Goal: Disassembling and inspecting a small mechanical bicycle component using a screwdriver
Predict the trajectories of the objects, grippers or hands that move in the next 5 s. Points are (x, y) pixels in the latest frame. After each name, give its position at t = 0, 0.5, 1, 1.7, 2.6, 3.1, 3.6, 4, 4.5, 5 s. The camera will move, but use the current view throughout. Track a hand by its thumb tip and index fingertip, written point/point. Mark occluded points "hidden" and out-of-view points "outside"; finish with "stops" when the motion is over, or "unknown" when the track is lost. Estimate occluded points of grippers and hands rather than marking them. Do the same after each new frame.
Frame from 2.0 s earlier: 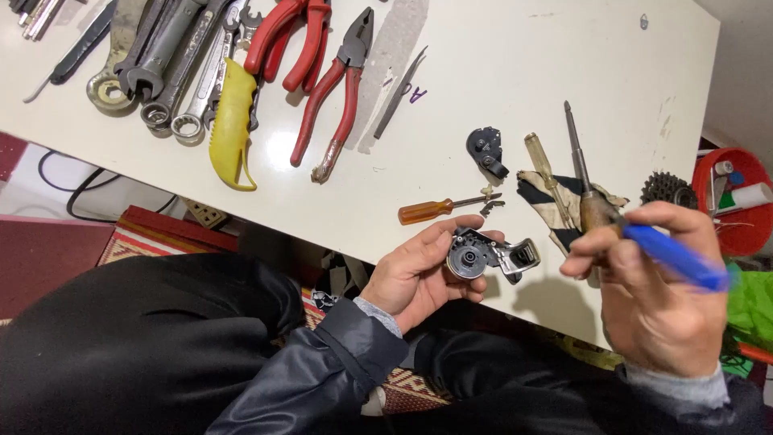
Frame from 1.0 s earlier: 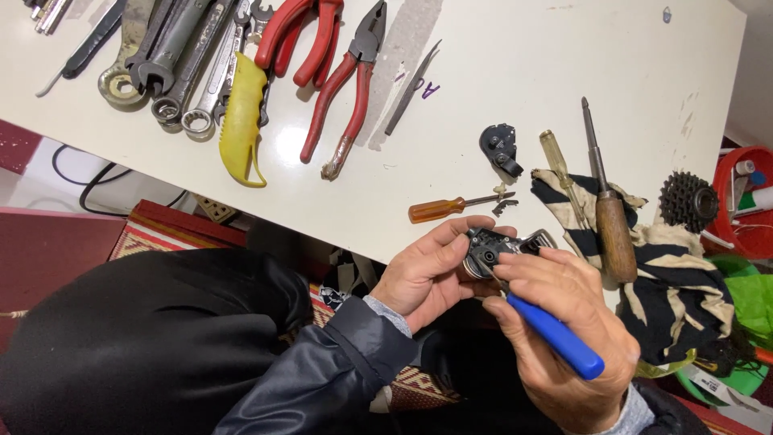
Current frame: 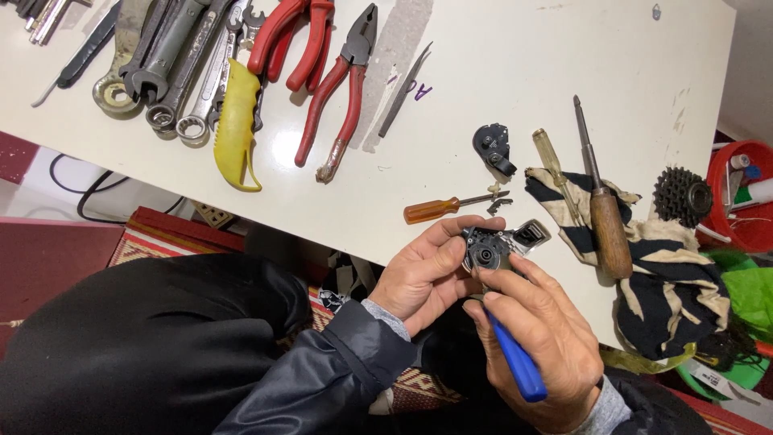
black and silver bicycle gear shifter: (494, 248) (493, 249) (491, 253) (488, 259) (486, 268) (490, 267) (497, 266) (497, 267) (497, 274) (496, 276)
blue-handled screwdriver: (506, 341) (529, 328) (559, 291) (560, 279) (556, 294) (581, 268) (563, 260) (561, 255) (553, 250) (558, 256)
left hand: (463, 242)/(485, 223) (462, 243)/(487, 227) (465, 250)/(488, 231) (467, 253)/(488, 235) (476, 254)/(496, 246) (481, 250)/(493, 244) (486, 244)/(485, 246) (479, 232)/(479, 256) (483, 238)/(482, 264) (483, 241)/(495, 265)
right hand: (470, 306)/(488, 299) (488, 300)/(508, 288) (514, 276)/(534, 260) (515, 272)/(519, 261) (517, 303)/(520, 284) (540, 271)/(535, 258) (524, 281)/(516, 263) (521, 266)/(515, 256) (522, 264)/(511, 260) (520, 268)/(518, 262)

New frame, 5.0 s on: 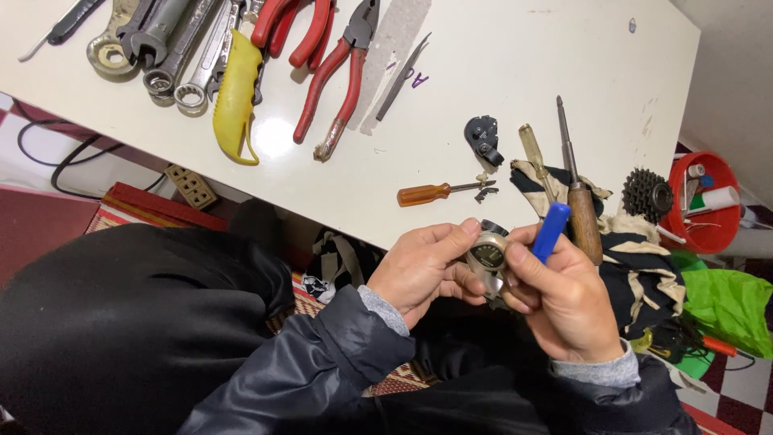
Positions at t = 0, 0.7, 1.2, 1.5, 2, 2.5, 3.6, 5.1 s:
black and silver bicycle gear shifter: (489, 256) (488, 245) (487, 246) (489, 248) (486, 246) stops
blue-handled screwdriver: (547, 238) (523, 268) (625, 263) (642, 276) (571, 280) (574, 280) (593, 285) (572, 308)
left hand: (479, 222)/(488, 246) (477, 232)/(502, 226) (460, 220)/(496, 216) (460, 216)/(501, 214) (464, 222)/(505, 219) (471, 227)/(503, 216) (453, 216)/(490, 211) (460, 225)/(496, 217)
right hand: (511, 250)/(510, 244) (480, 267)/(492, 260) (586, 260)/(567, 240) (652, 284)/(595, 242) (525, 280)/(542, 261) (526, 279)/(550, 259) (536, 276)/(569, 262) (518, 290)/(539, 277)

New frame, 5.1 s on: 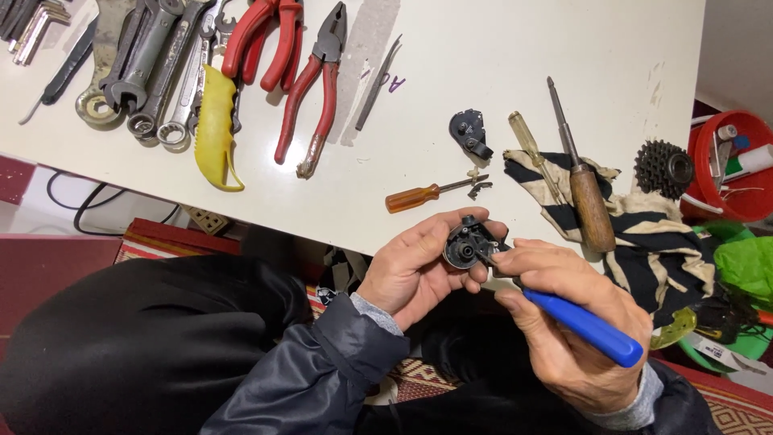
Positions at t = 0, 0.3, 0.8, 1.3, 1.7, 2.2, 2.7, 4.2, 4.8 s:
blue-handled screwdriver: (559, 309) (553, 308) (568, 298) (550, 299) (574, 269) (581, 277) (599, 273) (614, 251) (508, 260)
left hand: (445, 229)/(485, 216) (446, 230)/(483, 218) (445, 230)/(483, 217) (446, 229)/(486, 222) (455, 234)/(492, 227) (452, 229)/(494, 227) (438, 220)/(485, 218) (447, 224)/(485, 220) (474, 240)/(471, 231)
right hand: (502, 293)/(522, 279) (499, 292)/(517, 278) (510, 284)/(539, 266) (497, 291)/(517, 273) (520, 265)/(531, 250) (523, 278)/(546, 252) (540, 267)/(577, 242) (566, 239)/(568, 226) (463, 282)/(479, 252)

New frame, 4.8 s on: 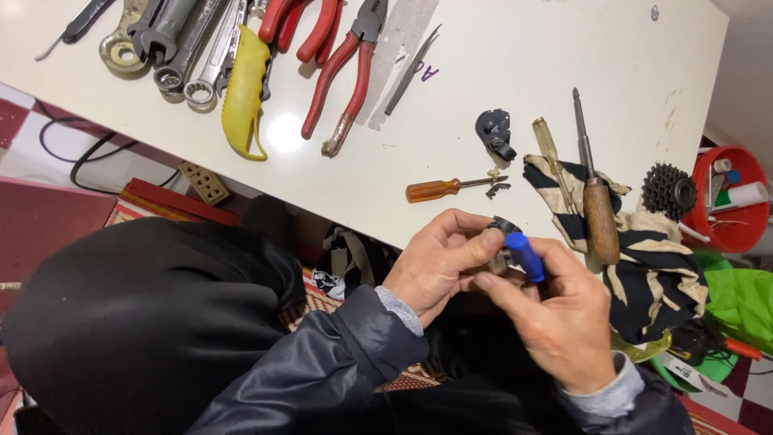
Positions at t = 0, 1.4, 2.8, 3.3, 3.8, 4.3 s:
blue-handled screwdriver: (527, 260) (553, 236) (526, 256) (526, 257) (596, 252) (563, 249)
left hand: (496, 237)/(490, 228) (494, 231)/(497, 234) (490, 243)/(508, 226) (486, 239)/(506, 225) (479, 234)/(502, 215) (480, 230)/(501, 210)
right hand: (479, 278)/(498, 250) (528, 255)/(511, 243) (511, 263)/(514, 254) (508, 263)/(511, 253) (555, 246)/(558, 231) (527, 262)/(536, 222)

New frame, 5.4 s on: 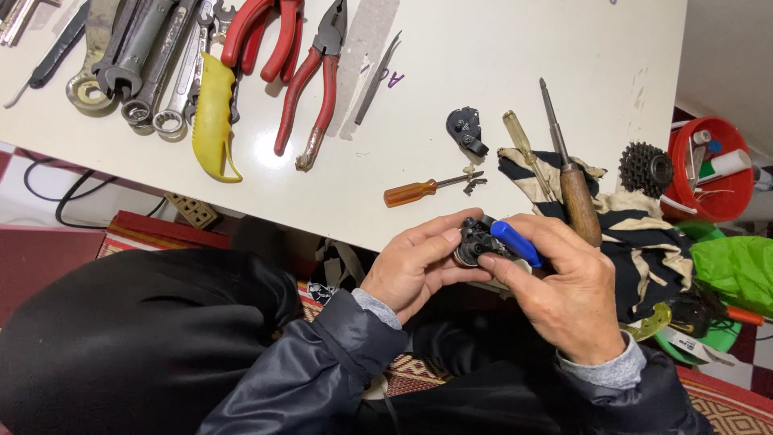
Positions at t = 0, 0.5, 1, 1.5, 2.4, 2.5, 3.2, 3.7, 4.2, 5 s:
blue-handled screwdriver: (518, 245) (530, 254) (516, 263) (519, 267) (523, 266) (522, 266) (522, 262) (518, 259) (657, 268) (575, 300)
left hand: (457, 234)/(480, 213) (464, 246)/(481, 221) (476, 259)/(487, 232) (477, 257)/(494, 231) (471, 252)/(488, 231) (471, 252)/(487, 231) (471, 251)/(485, 230) (467, 248)/(485, 229) (445, 232)/(470, 214) (456, 241)/(478, 220)
right hand: (484, 256)/(496, 229) (489, 268)/(505, 224) (498, 271)/(490, 231) (495, 275)/(496, 237) (498, 275)/(496, 230) (498, 276)/(497, 231) (504, 268)/(501, 228) (497, 264)/(495, 224) (624, 262)/(597, 227) (525, 296)/(531, 270)

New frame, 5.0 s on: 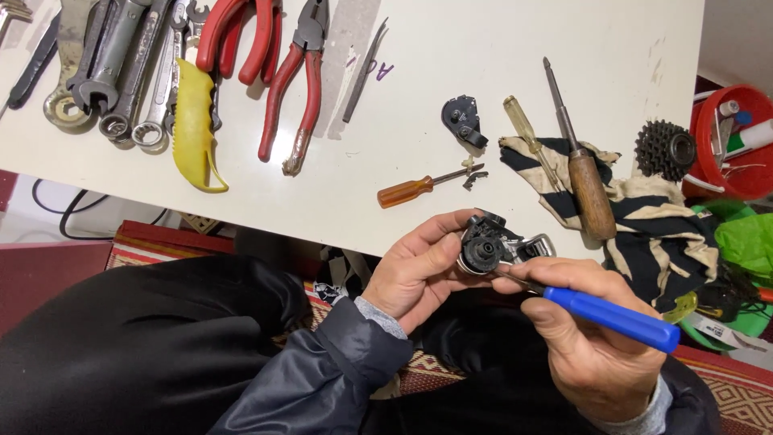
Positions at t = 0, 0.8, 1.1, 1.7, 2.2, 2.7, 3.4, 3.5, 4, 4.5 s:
blue-handled screwdriver: (583, 306) (583, 284) (586, 285) (663, 281) (524, 263) (526, 278) (533, 285) stops
left hand: (456, 241)/(479, 217) (451, 241)/(468, 217) (453, 242)/(471, 219) (449, 236)/(467, 210) (466, 248)/(476, 219) (465, 248)/(477, 220) (469, 250)/(483, 223) (469, 250)/(483, 223) (468, 247)/(482, 220) (479, 260)/(490, 231)
right hand: (528, 303)/(535, 273) (533, 274)/(530, 262) (536, 276)/(534, 262) (620, 258)/(603, 243) (484, 283)/(508, 221) (489, 275)/(504, 227) (491, 274)/(510, 229) (487, 275)/(511, 229) (484, 276)/(508, 226) (493, 288)/(504, 236)

